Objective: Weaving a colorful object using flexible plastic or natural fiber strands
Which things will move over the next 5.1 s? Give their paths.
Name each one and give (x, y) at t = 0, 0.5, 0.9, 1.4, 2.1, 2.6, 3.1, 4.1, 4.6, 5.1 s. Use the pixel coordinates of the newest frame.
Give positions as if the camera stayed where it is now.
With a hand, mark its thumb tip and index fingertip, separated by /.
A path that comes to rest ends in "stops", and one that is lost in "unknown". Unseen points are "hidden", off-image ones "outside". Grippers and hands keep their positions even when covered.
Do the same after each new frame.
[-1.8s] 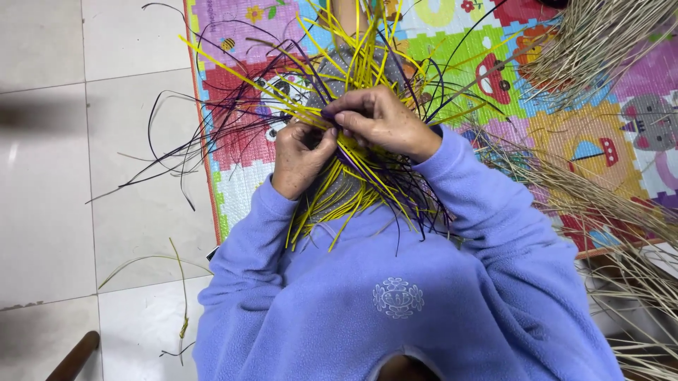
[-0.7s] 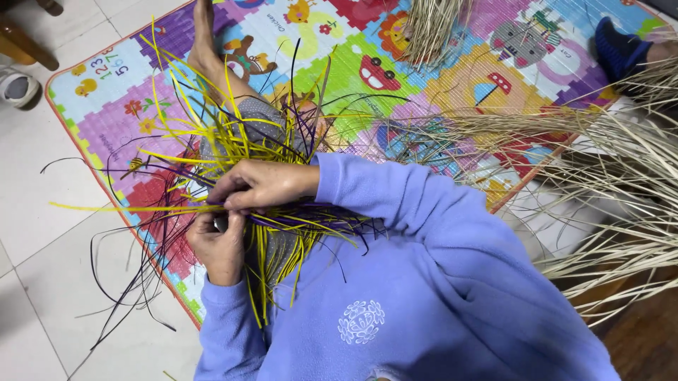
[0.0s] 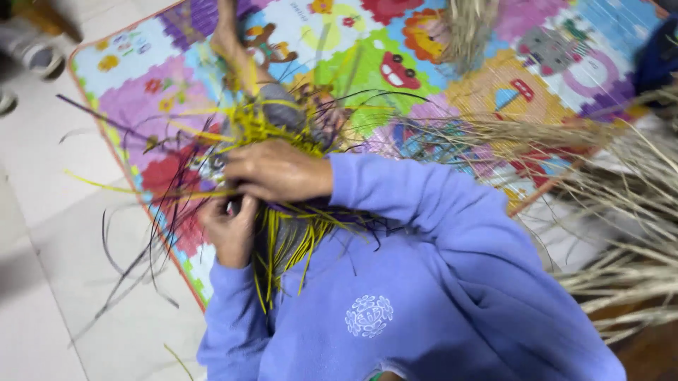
left hand: (252, 197)/(245, 187) (249, 197)/(252, 199) (242, 196)/(248, 202) (235, 197)/(244, 207) (241, 201)/(244, 200) (245, 199)/(249, 198) (243, 199)/(240, 201) (240, 206)/(240, 205) (244, 197)/(246, 202) (240, 196)/(240, 205)
right hand: (243, 190)/(231, 184) (251, 185)/(240, 186) (257, 189)/(255, 195) (261, 195)/(253, 192) (237, 195)/(236, 193) (242, 207)/(242, 202) (208, 188)/(209, 185) (253, 205)/(244, 191) (256, 197)/(251, 193) (255, 199)/(254, 190)

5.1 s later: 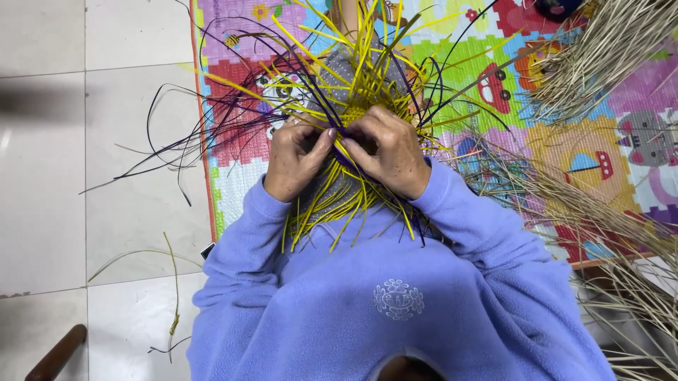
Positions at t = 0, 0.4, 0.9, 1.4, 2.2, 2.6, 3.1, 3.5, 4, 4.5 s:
yellow and purple woven piece: (360, 125) (363, 125) (364, 123) (360, 124) (388, 127) (379, 125) (369, 125) (364, 126) stops
left hand: (332, 131)/(326, 140) (333, 132)/(329, 139) (336, 137)/(332, 138) (333, 127)/(331, 127) (274, 155)/(278, 153) (319, 179)/(323, 172) (336, 140)/(338, 132) (332, 137)/(335, 135) (331, 137)/(335, 138) (337, 142)/(338, 141)
right hand: (346, 141)/(350, 131) (341, 133)/(346, 132) (348, 146)/(352, 142) (359, 145)/(362, 140) (378, 136)/(380, 124) (368, 137)/(371, 126) (350, 147)/(359, 129) (353, 142)/(353, 130) (351, 141)/(348, 129) (340, 123)/(332, 123)

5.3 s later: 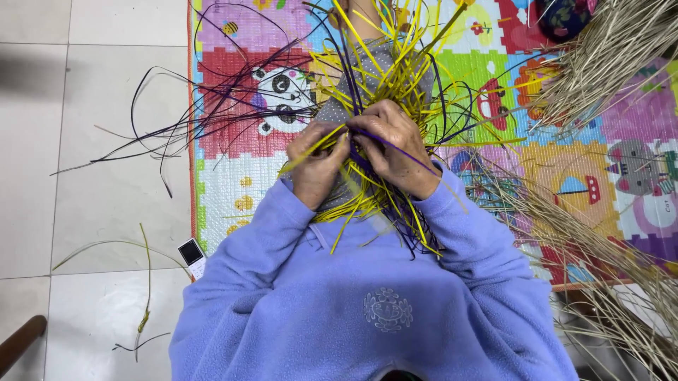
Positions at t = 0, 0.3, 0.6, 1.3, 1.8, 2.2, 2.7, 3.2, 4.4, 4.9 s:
left hand: (347, 136)/(346, 135) (349, 137)/(350, 130) (343, 131)/(343, 125) (339, 126)/(336, 136) (328, 126)/(336, 118) (336, 132)/(338, 137) (341, 138)/(345, 142) (346, 133)/(350, 135) (348, 119)/(337, 134) (341, 131)/(342, 132)

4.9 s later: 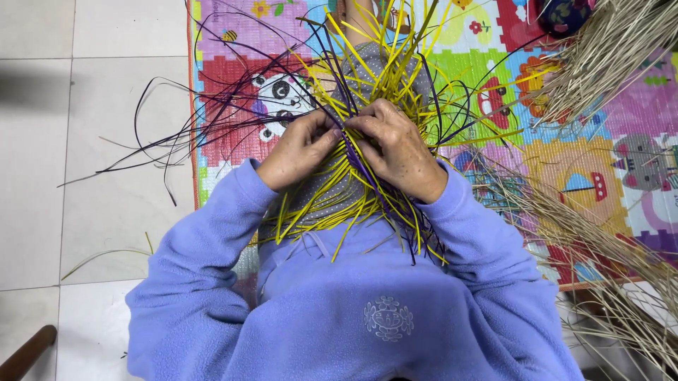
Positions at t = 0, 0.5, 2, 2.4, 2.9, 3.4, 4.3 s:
right hand: (359, 143)/(348, 127) (352, 137)/(340, 131) (346, 130)/(342, 133) (344, 130)/(343, 132) (345, 130)/(344, 131) (348, 142)/(344, 139) (351, 133)/(347, 130)

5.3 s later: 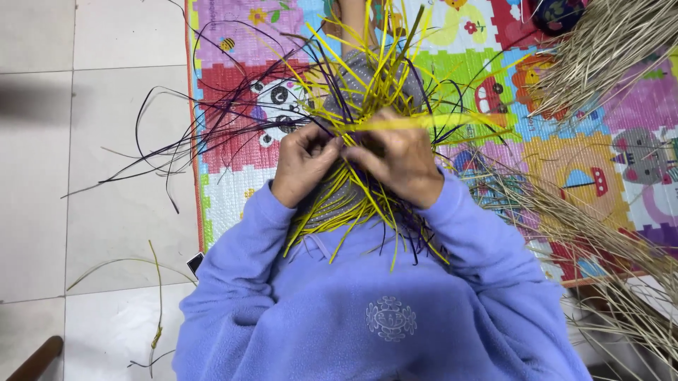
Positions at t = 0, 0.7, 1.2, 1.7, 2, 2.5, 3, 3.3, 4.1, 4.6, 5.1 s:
yellow and purple woven piece: (369, 138) (367, 148) (373, 146) (375, 145) (376, 145) (386, 151) (391, 153) stops
single long purple strand: hidden hidden hidden hidden hidden hidden hidden (248, 140) (247, 145) (394, 281) (394, 267)
left hand: (337, 143)/(337, 148) (338, 140)/(333, 158) (335, 132)/(330, 162) (341, 134)/(339, 162) (334, 129)/(336, 160) (264, 141)/(265, 120) (262, 145)/(265, 141) (248, 146)/(248, 141) (248, 154)/(246, 150) (377, 286)/(382, 274) (388, 267)/(391, 264)
right hand: (347, 151)/(361, 141) (340, 190)/(357, 192) (338, 191)/(357, 196) (334, 185)/(357, 193) (335, 181)/(359, 192) (352, 200)/(375, 209) (453, 188)/(463, 208) (476, 197)/(486, 219) (451, 211)/(461, 225) (412, 284)/(409, 280) (401, 275)/(399, 279)

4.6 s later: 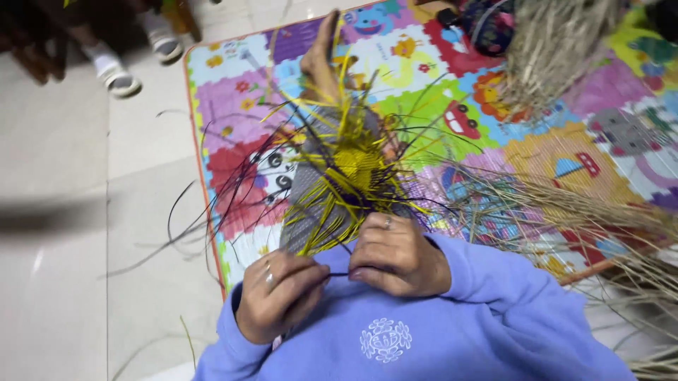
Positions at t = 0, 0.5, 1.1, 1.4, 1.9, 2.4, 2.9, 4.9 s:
single long purple strand: (338, 274) (346, 266) (284, 275) (264, 278) (295, 295) (330, 274) (369, 250) hidden
left hand: (325, 282)/(325, 270) (339, 267)/(339, 262) (209, 259)/(204, 261) (140, 265)/(137, 269) (76, 280)/(75, 280) (225, 278)/(226, 265) (359, 269)/(371, 277) (293, 225)/(292, 220)
right hand: (354, 274)/(351, 271) (355, 273)/(354, 276) (365, 292)/(365, 294) (393, 291)/(397, 293) (527, 317)/(515, 318) (485, 271)/(472, 253) (378, 248)/(370, 244) (650, 100)/(643, 94)

